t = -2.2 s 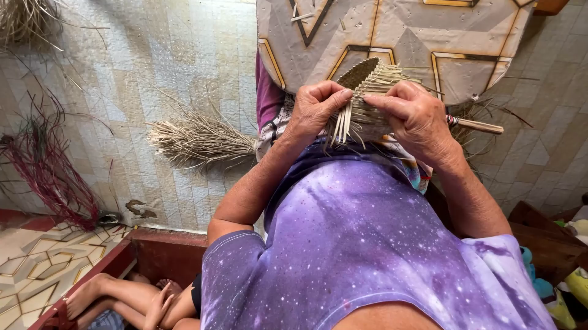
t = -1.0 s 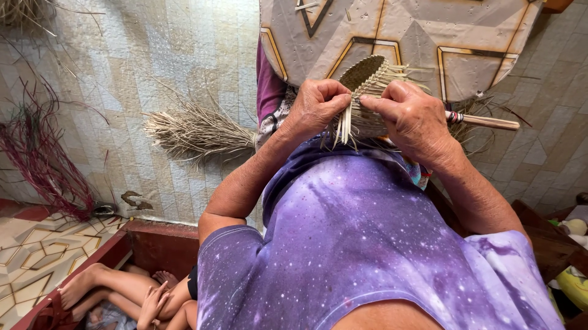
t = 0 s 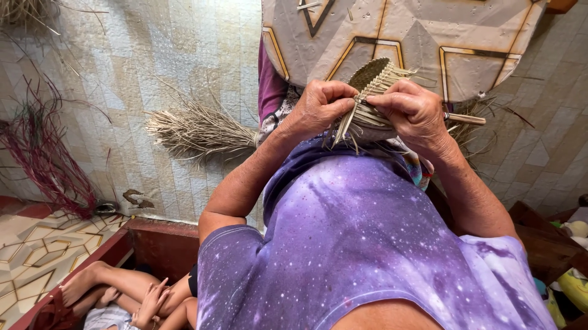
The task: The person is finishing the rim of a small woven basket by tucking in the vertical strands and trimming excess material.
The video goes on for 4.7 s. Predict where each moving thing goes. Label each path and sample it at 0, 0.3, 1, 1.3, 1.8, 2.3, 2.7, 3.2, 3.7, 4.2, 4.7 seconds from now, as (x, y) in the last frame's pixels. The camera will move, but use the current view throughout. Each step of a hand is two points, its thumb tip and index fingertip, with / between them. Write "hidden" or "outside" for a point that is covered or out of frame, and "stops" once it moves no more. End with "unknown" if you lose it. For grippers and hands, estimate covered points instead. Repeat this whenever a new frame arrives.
wooden-handled weaving tool: (456, 117) (456, 118) (458, 116) (457, 116) (458, 116) (454, 114) (457, 113) (457, 115) (460, 126) (463, 134) (474, 146)
left hand: (357, 104)/(361, 103) (357, 104)/(363, 99) (363, 104)/(361, 100) (364, 99)/(359, 91) (353, 103)/(352, 101) (348, 105)/(347, 102) (352, 104)/(352, 99) (352, 78)/(348, 81) (355, 89)/(351, 102) (359, 110)/(358, 105) (358, 106)/(356, 104)
right hand: (376, 103)/(370, 102) (372, 100)/(367, 100) (370, 98)/(367, 99) (367, 100)/(365, 99) (370, 99)/(367, 99) (368, 102)/(366, 101) (371, 102)/(368, 102) (372, 104)/(365, 103) (385, 107)/(364, 104) (389, 111)/(366, 102) (401, 120)/(378, 112)

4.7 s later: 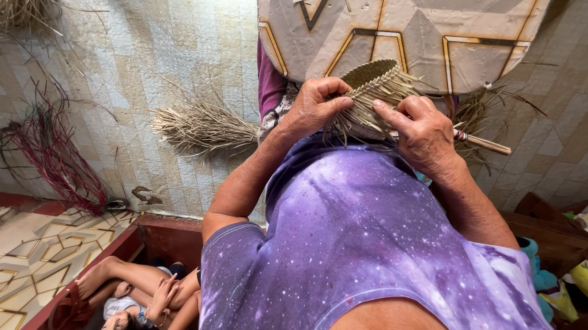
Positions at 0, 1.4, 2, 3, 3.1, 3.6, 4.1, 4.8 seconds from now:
wooden-handled weaving tool: (475, 140) hidden (461, 126) (468, 128) (468, 128) (458, 130) (457, 123) (458, 121)
left hand: (355, 102)/(353, 99) (353, 86)/(354, 91) (355, 98)/(357, 100) (356, 94)/(355, 98) (356, 95)/(356, 98) (360, 97)/(360, 101) (357, 105)/(362, 104) (370, 111)/(368, 78)
right hand: (400, 115)/(376, 107) (424, 108)/(416, 92) (383, 101)/(371, 96) (384, 107)/(367, 105) (384, 106)/(366, 104) (381, 106)/(367, 104) (379, 105)/(371, 103) (377, 98)/(371, 99)

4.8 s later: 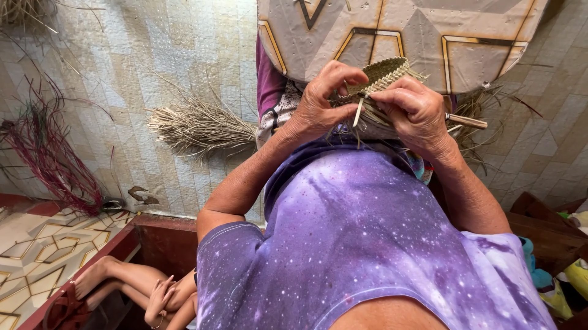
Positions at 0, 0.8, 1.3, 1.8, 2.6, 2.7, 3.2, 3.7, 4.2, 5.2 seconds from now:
wooden-handled weaving tool: (458, 119) (457, 121) (456, 119) (455, 115) (457, 121) (457, 122) (457, 127) (449, 122) (440, 119) (439, 118)
left hand: (370, 110)/(369, 77) (354, 80)/(347, 85) (349, 99)/(346, 98) (350, 100)/(348, 99) (353, 92)/(352, 98) (354, 91)/(354, 96) (354, 87)/(353, 96) (347, 94)/(341, 94) (345, 91)/(334, 95) (347, 92)/(340, 95)
right hand: (377, 97)/(371, 97) (374, 99)/(365, 99) (373, 99)/(367, 99) (371, 102)/(370, 99) (375, 102)/(364, 101) (377, 102)/(364, 101) (381, 107)/(362, 100) (370, 111)/(360, 98) (363, 111)/(359, 94) (363, 113)/(361, 95)

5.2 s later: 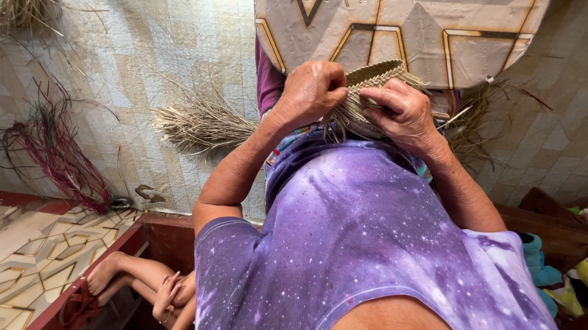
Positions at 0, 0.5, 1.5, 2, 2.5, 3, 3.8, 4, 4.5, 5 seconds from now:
wooden-handled weaving tool: (439, 115) (441, 115) (446, 113) (439, 99) (441, 101) (452, 91) (442, 103) (441, 105) (448, 110) (450, 110)
left hand: (346, 88)/(339, 92) (345, 94)/(340, 93) (361, 86)/(341, 98) (352, 95)/(357, 97) (340, 106)/(365, 79) (353, 105)/(372, 74) (347, 109)/(363, 79) (357, 110)/(359, 98) (354, 105)/(365, 86) (357, 102)/(363, 82)
right hand: (362, 109)/(361, 92) (366, 107)/(365, 96) (370, 99)/(364, 94) (363, 105)/(355, 104) (363, 97)/(365, 94) (378, 95)/(365, 96) (382, 104)/(373, 101) (378, 100)/(372, 104) (387, 105)/(379, 108) (388, 106)/(381, 111)

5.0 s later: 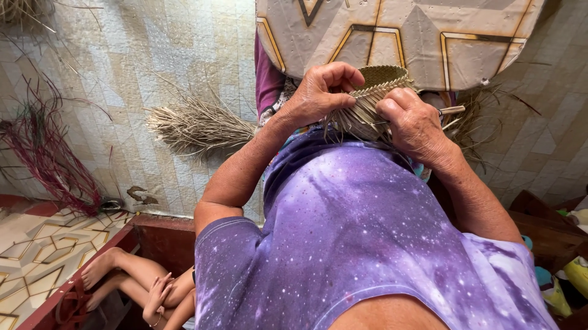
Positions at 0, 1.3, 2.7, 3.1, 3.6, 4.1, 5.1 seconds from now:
small woven straw basket: (373, 102) (371, 104) (373, 103) (384, 80) (374, 90) (375, 96) (371, 98)
wooden-handled weaving tool: (447, 111) (439, 110) hidden hidden hidden (482, 122) hidden
left hand: (357, 103)/(363, 82) (346, 104)/(361, 83) (349, 104)/(357, 94) (362, 91)/(363, 88) (353, 98)/(358, 98) (359, 102)/(363, 102) (356, 103)/(361, 104)
right hand: (387, 107)/(381, 111) (393, 120)/(378, 112) (388, 108)/(386, 108) (420, 76)/(415, 85) (389, 108)/(399, 97) (391, 105)/(398, 100) (371, 102)/(380, 105)

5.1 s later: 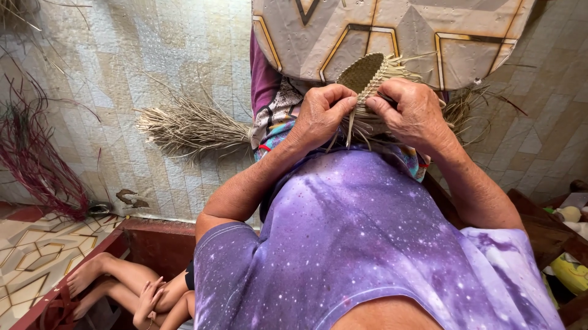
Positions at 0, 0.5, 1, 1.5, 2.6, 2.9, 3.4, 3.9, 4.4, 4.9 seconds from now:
left hand: (355, 99)/(359, 101) (356, 108)/(357, 104) (356, 104)/(357, 104) (355, 97)/(357, 103) (354, 108)/(352, 111) (345, 100)/(343, 107) (343, 87)/(333, 103) (338, 100)/(344, 97) (354, 95)/(356, 96) (353, 98)/(355, 99)
right hand: (370, 98)/(378, 101) (364, 96)/(374, 102) (366, 97)/(373, 104) (364, 98)/(370, 105) (361, 100)/(368, 104) (363, 101)/(369, 103) (408, 78)/(420, 89) (395, 92)/(376, 83) (387, 100)/(371, 99) (388, 102)/(370, 101)

